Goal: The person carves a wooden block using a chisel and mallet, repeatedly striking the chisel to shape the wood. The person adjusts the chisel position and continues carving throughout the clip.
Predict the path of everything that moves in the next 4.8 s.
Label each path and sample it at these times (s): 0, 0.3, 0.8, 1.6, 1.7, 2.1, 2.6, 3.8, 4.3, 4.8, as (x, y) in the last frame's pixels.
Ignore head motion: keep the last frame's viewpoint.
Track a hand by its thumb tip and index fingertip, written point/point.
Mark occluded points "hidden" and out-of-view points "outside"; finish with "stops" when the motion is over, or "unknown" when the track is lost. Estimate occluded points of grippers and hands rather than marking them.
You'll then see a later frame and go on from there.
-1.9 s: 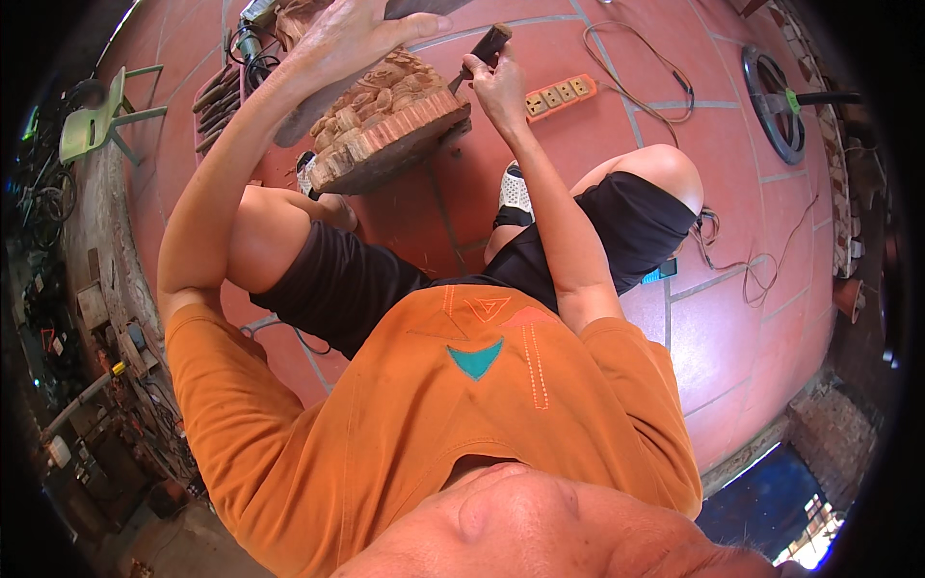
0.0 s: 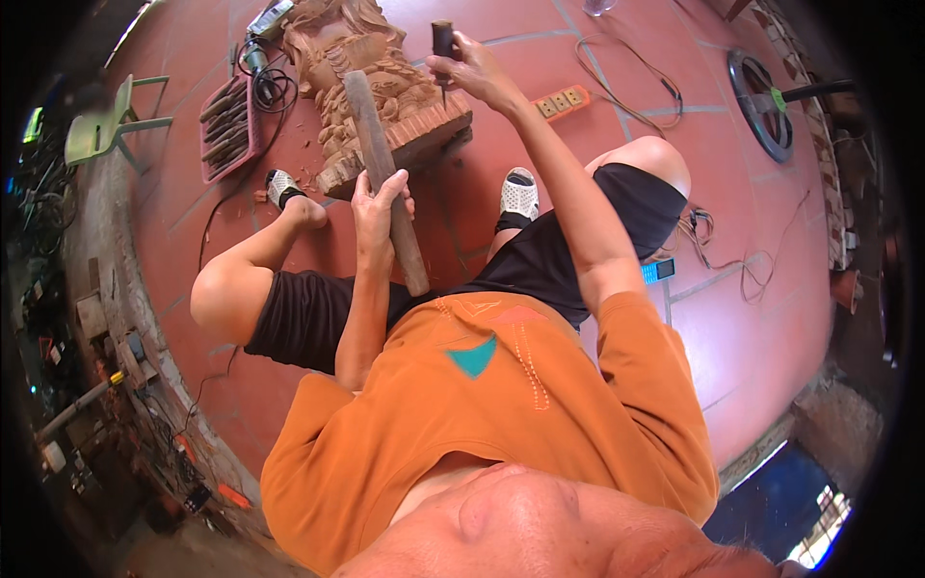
long wooden mallet: (383, 173) (390, 171) (371, 168) (366, 167) (365, 167) (334, 158) (346, 158) (377, 165) (355, 162) (338, 160)
dark-handled chisel: (442, 58) (408, 70) (395, 131) (383, 129) (384, 125) (401, 97) (404, 84) (421, 71) (415, 82) (411, 86)
left hand: (400, 171)/(388, 171) (411, 167)/(400, 166) (392, 168)/(381, 167) (385, 166)/(373, 165) (384, 166)/(373, 166) (356, 162)/(343, 161) (372, 158)/(356, 156) (400, 166)/(384, 161) (382, 163)/(365, 157) (365, 161)/(353, 158)
right hand: (420, 61)/(432, 53) (409, 88)/(403, 64) (410, 134)/(394, 117) (393, 138)/(388, 114) (400, 129)/(388, 109) (411, 105)/(392, 88) (410, 97)/(391, 75) (425, 87)/(410, 58) (426, 98)/(405, 71) (421, 103)/(405, 78)

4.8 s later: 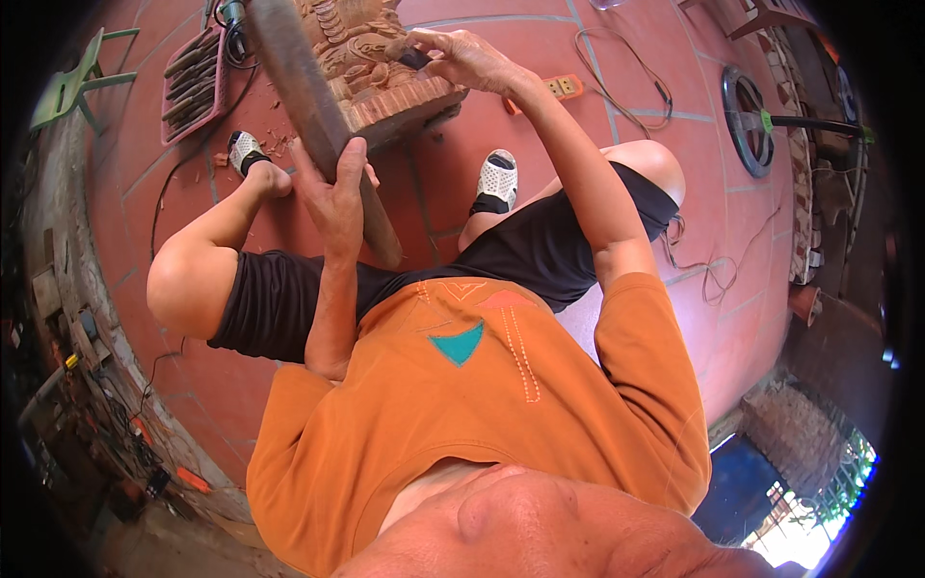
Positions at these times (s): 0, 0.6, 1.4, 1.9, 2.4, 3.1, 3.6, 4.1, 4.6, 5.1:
long wooden mallet: (327, 133) (361, 142) (375, 142) (362, 140) (358, 137) (367, 144) (375, 144) (396, 150) (390, 146) (380, 143)
dark-handled chisel: (412, 58) (444, 48) (440, 51) (428, 61) (425, 62) (462, 43) (459, 53) (444, 61) (440, 56) (490, 43)
left hand: (359, 138)/(343, 132) (385, 143)/(373, 139) (401, 150)/(384, 138) (394, 149)/(369, 134) (393, 147)/(364, 132) (394, 147)/(377, 140) (400, 151)/(382, 141) (421, 158)/(391, 137) (418, 155)/(391, 137) (406, 150)/(389, 140)
right hand: (420, 77)/(407, 48) (443, 55)/(433, 28) (446, 62)/(426, 33) (442, 75)/(410, 41) (431, 80)/(405, 48) (461, 50)/(457, 26) (456, 64)/(451, 40) (450, 75)/(427, 38) (450, 70)/(438, 38) (471, 47)/(482, 27)

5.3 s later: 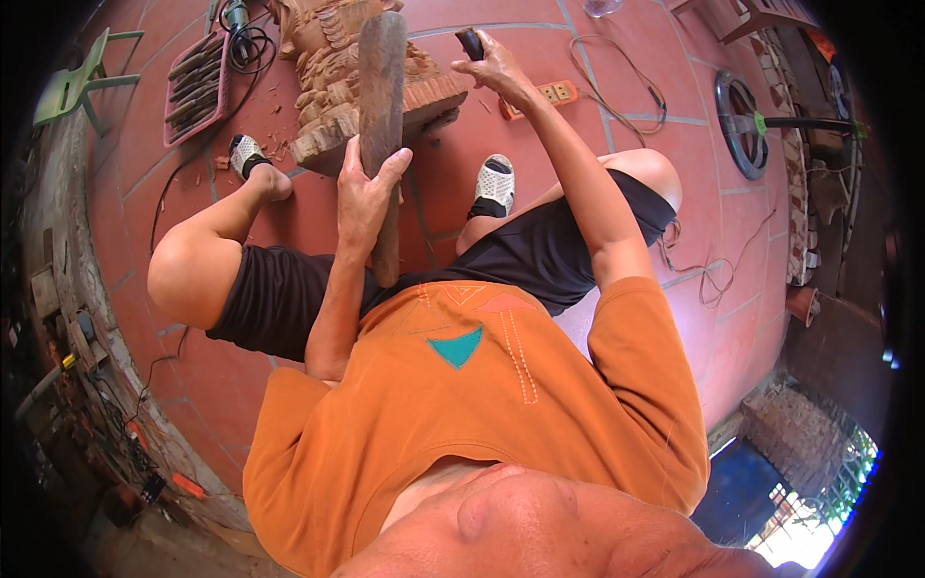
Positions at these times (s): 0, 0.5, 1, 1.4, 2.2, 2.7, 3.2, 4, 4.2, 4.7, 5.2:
dark-handled chisel: (474, 49) (466, 64) (480, 59) (484, 63) (521, 60) (500, 57) (499, 54) (474, 58) (473, 58) stops
left hand: (408, 150)/(390, 141) (409, 150)/(391, 140) (408, 148)/(391, 140) (408, 147)/(394, 141) (408, 144)/(396, 142) (412, 143)/(401, 146) stops
right hand: (450, 63)/(463, 46) (448, 78)/(458, 62) (465, 77)/(467, 56) (461, 61)/(470, 50) (522, 46)/(535, 40) (493, 48)/(512, 41) (492, 45)/(506, 34) (460, 65)/(471, 48) (457, 65)/(467, 47) stops

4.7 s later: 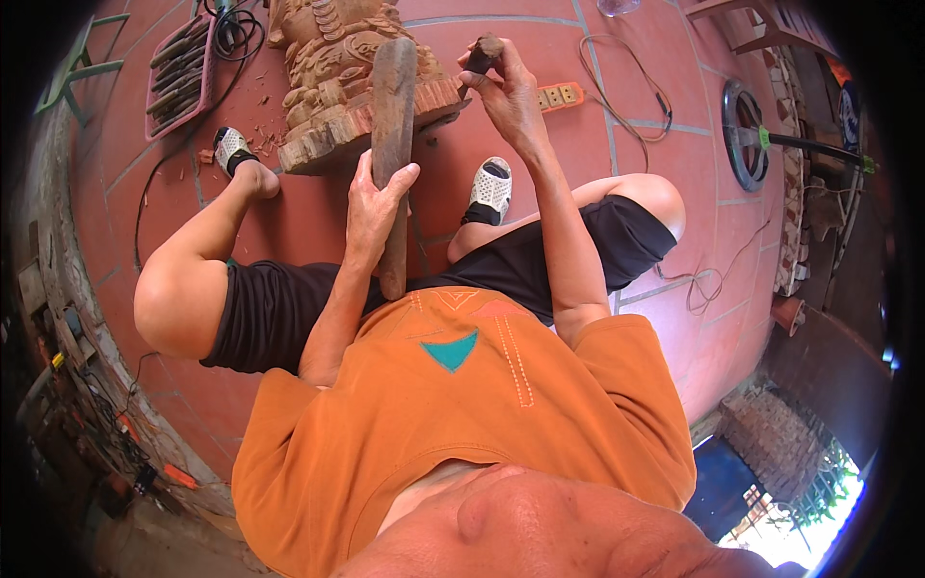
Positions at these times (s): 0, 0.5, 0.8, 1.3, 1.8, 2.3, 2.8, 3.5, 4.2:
long wooden mallet: (392, 162) (390, 161) (389, 160) (359, 146) (349, 155) (355, 154) (356, 154) (356, 154) (320, 163)
dark-handled chisel: (478, 64) (475, 64) (470, 65) (412, 104) (378, 120) (375, 120) (376, 115) (375, 112) (382, 99)
right hand: (461, 71)/(473, 49) (458, 72)/(469, 49) (454, 76)/(465, 50) (432, 117)/(415, 86) (401, 123)/(387, 98) (390, 121)/(385, 102) (395, 117)/(384, 92) (383, 119)/(387, 93) (406, 109)/(393, 83)

